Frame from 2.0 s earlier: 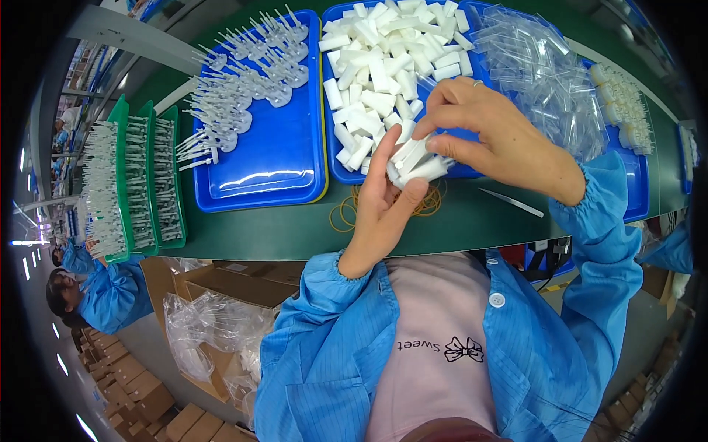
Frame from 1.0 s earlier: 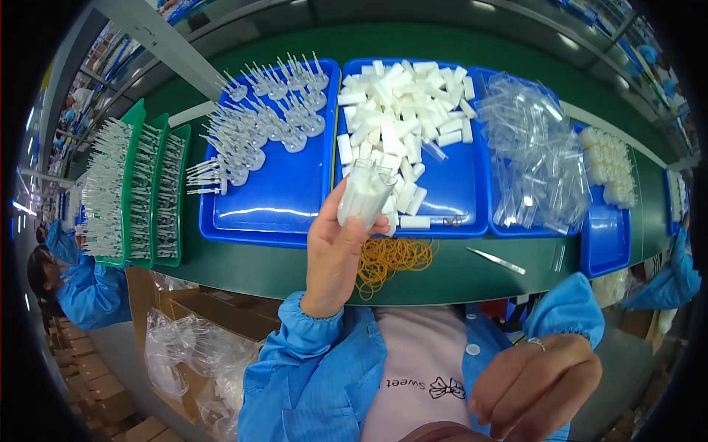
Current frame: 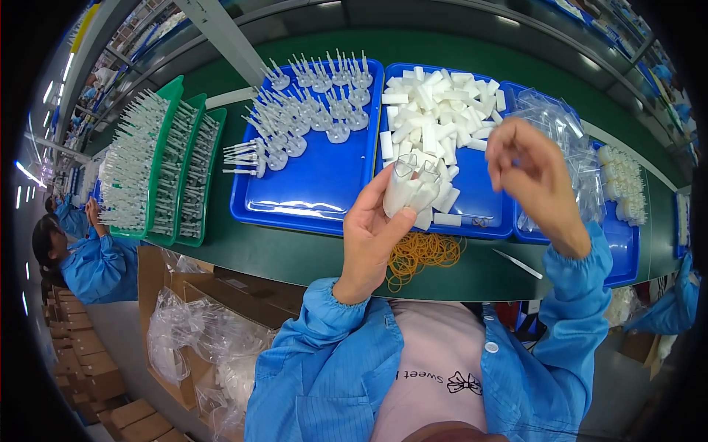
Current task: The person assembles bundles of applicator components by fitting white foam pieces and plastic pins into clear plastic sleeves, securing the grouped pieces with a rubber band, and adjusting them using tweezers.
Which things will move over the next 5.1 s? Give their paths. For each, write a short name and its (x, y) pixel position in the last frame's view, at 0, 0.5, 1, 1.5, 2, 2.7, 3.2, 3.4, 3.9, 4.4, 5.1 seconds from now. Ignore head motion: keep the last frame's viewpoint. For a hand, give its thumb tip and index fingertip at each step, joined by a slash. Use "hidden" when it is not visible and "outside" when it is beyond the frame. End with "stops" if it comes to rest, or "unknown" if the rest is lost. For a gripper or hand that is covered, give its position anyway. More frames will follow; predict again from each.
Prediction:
bundle of white foam applicators: (412, 188) (418, 199) (415, 203) (420, 197) (433, 219) (455, 237) (458, 238) (459, 240) (468, 241) (474, 248) (475, 249)
clear plastic sleeve: (463, 181) (448, 216) (444, 222) (478, 210) (511, 198) (504, 224) (498, 234) (502, 243) (507, 240) (503, 223) (477, 246)
left hand: (413, 211)/(396, 164) (429, 222)/(408, 170) (429, 223)/(406, 171) (408, 206)/(425, 180) (444, 239)/(412, 184) (459, 260)/(443, 215) (461, 261)/(452, 225) (461, 261)/(456, 229) (471, 268)/(470, 227) (469, 246)/(477, 232) (446, 213)/(483, 227)
right hand: (502, 173)/(488, 147) (446, 225)/(440, 200) (449, 223)/(433, 193) (505, 175)/(480, 181) (512, 199)/(513, 176) (507, 228)/(520, 201) (495, 243)/(519, 219) (501, 256)/(523, 226) (502, 250)/(521, 220) (496, 253)/(515, 198) (468, 276)/(483, 210)

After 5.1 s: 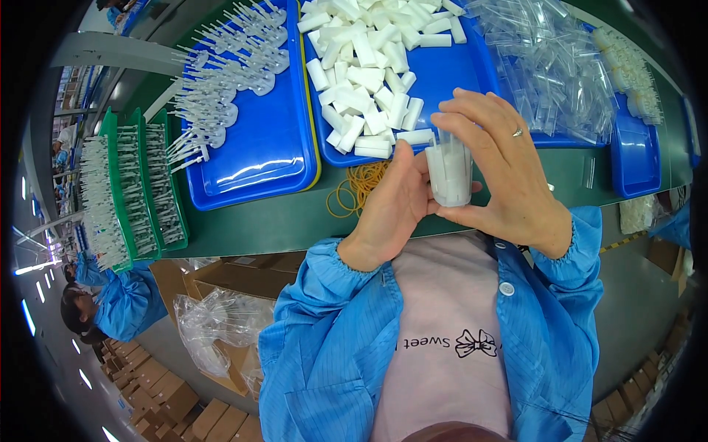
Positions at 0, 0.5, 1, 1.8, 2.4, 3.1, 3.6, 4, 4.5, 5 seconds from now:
bundle of white foam applicators: (449, 171) (445, 173) (450, 167) (382, 178) (449, 204) (430, 207) (433, 216) (430, 216) (436, 220) (442, 225)
clear plastic sleeve: (590, 172) (590, 172) (590, 172) (578, 171) (525, 191) (493, 214) (489, 221) (483, 229) (493, 245) (469, 220)
left hand: (397, 134)/(459, 139) (414, 133)/(460, 138) (456, 181)/(467, 153) (348, 186)/(388, 158) (451, 243)/(438, 179) (436, 232)/(435, 199) (432, 232)/(437, 197) (429, 228)/(435, 198) unknown
right hand: (452, 205)/(439, 119) (451, 203)/(441, 133) (451, 212)/(453, 134) (591, 180)/(586, 169) (542, 206)/(553, 170) (503, 228)/(516, 199) (499, 230)/(509, 224) (490, 244)/(497, 235) (491, 253)/(505, 245) (490, 224)/(496, 216)

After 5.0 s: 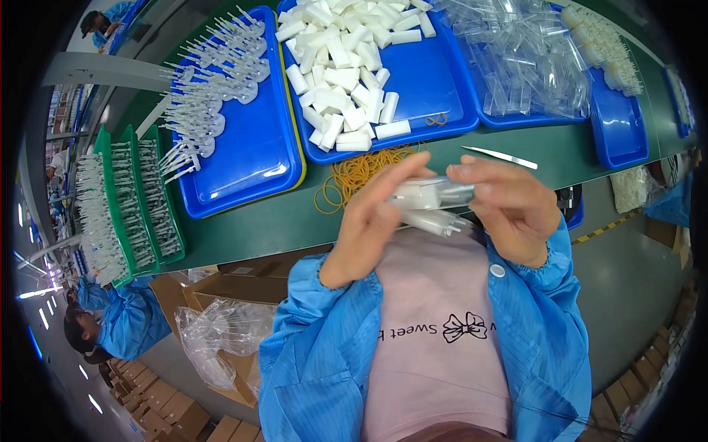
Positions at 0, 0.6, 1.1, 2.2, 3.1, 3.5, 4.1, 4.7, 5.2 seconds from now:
bundle of white foam applicators: (423, 206) (432, 200) (416, 198) (353, 178) (356, 183) (358, 186) (395, 198) (422, 170) (418, 179)
clear plastic sleeve: (445, 193) (437, 197) (416, 197) hidden hidden hidden hidden hidden hidden
yellow rubber band: hidden hidden hidden (403, 158) (410, 183) (413, 194) (431, 189) (417, 169) (417, 171)
left hand: (418, 211)/(418, 159) (428, 213)/(444, 185) (400, 171)/(444, 174) (398, 171)/(372, 147) (411, 194)/(398, 123) (406, 210)/(381, 177) (401, 189)/(385, 140) (438, 220)/(377, 127) (418, 212)/(359, 128)
right hand: (470, 201)/(473, 189) (431, 245)/(425, 141) (422, 234)/(413, 162) (398, 154)/(405, 151) (383, 209)/(385, 200) (438, 207)/(445, 187) (427, 217)/(403, 146) (429, 195)/(429, 162) (450, 219)/(448, 128)

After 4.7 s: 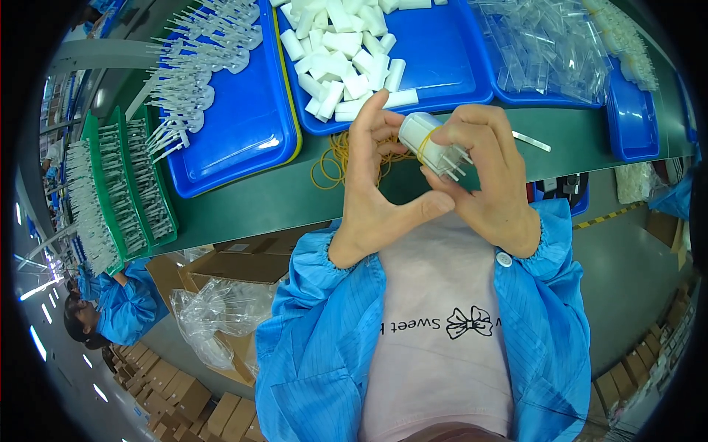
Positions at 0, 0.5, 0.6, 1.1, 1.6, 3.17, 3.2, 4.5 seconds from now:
bundle of white foam applicators: (431, 145) (426, 155) (432, 157) (437, 159) (430, 153) (369, 114) (371, 117) (442, 148)
yellow rubber band: (425, 144) (425, 146) (431, 150) (437, 159) (429, 143) (375, 121) (376, 122) (435, 154)
metal tweezers: (528, 139) (528, 139) (528, 139) (528, 139) (528, 139) (502, 130) (503, 134) (518, 112)
left hand: (447, 201)/(381, 95) (426, 191)/(360, 96) (428, 195)/(365, 98) (438, 206)/(392, 91) (427, 165)/(373, 86) (362, 121)/(375, 81) (364, 120)/(378, 80) (437, 168)/(441, 108)
right hand: (437, 172)/(440, 137) (463, 202)/(463, 100) (469, 199)/(456, 92) (453, 191)/(460, 92) (454, 195)/(458, 85) (515, 149)/(518, 126) (521, 145)/(524, 128) (517, 106)/(493, 106)

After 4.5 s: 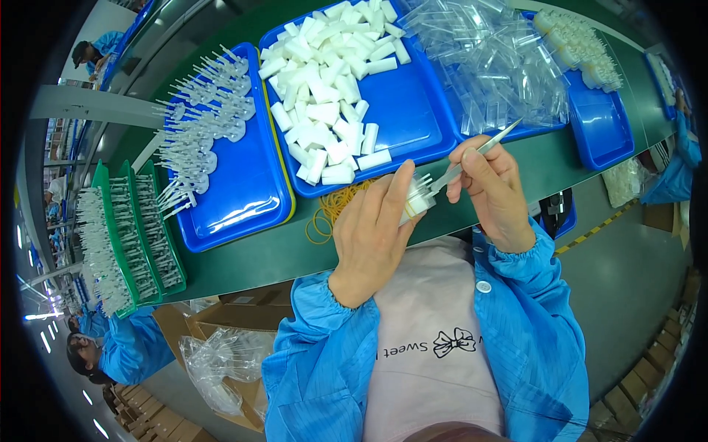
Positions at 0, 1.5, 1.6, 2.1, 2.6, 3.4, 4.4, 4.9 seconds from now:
bundle of white foam applicators: (414, 199) (405, 197) (406, 199) (412, 206) (408, 205) (420, 219) (411, 215) (413, 215)
yellow rubber band: (408, 206) (400, 202) (401, 203) (407, 212) (403, 211) (414, 225) (410, 221) (417, 222)
metal tweezers: (473, 157) (483, 155) (481, 154) (488, 166) (485, 166) (501, 161) (489, 155) (475, 156)
right hand: (472, 152)/(452, 156) (464, 160)/(452, 160) (463, 159)/(451, 159) (458, 175)/(446, 170) (451, 178)/(442, 174) (477, 172)/(464, 173) (465, 167)/(455, 166) (448, 175)/(439, 178)

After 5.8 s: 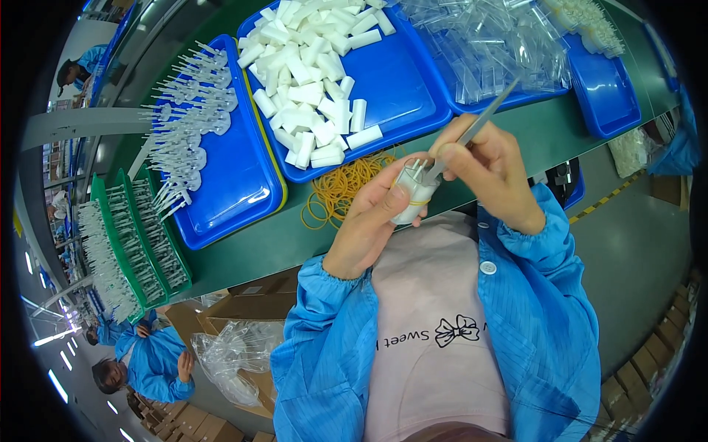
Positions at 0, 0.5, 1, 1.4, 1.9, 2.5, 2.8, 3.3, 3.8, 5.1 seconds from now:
metal tweezers: (473, 129) (467, 121) (466, 118) (461, 122) (470, 123) (476, 129) (471, 131) (481, 122) (476, 134) (485, 131)
left hand: (405, 185)/(425, 157) (399, 176)/(420, 153) (400, 179)/(415, 151) (400, 182)/(411, 153) (374, 169)/(416, 157) (372, 168)/(425, 167) (374, 167)/(428, 170) (392, 179)/(422, 156) (389, 173)/(419, 156) (400, 186)/(421, 153)
right hand: (446, 150)/(438, 154) (442, 141)/(433, 148) (444, 134)/(436, 142) (438, 142)/(428, 150) (451, 135)/(441, 138) (448, 154)/(438, 156) (447, 157)/(438, 161) (458, 136)/(445, 139) (435, 158)/(428, 157) (449, 149)/(439, 143)

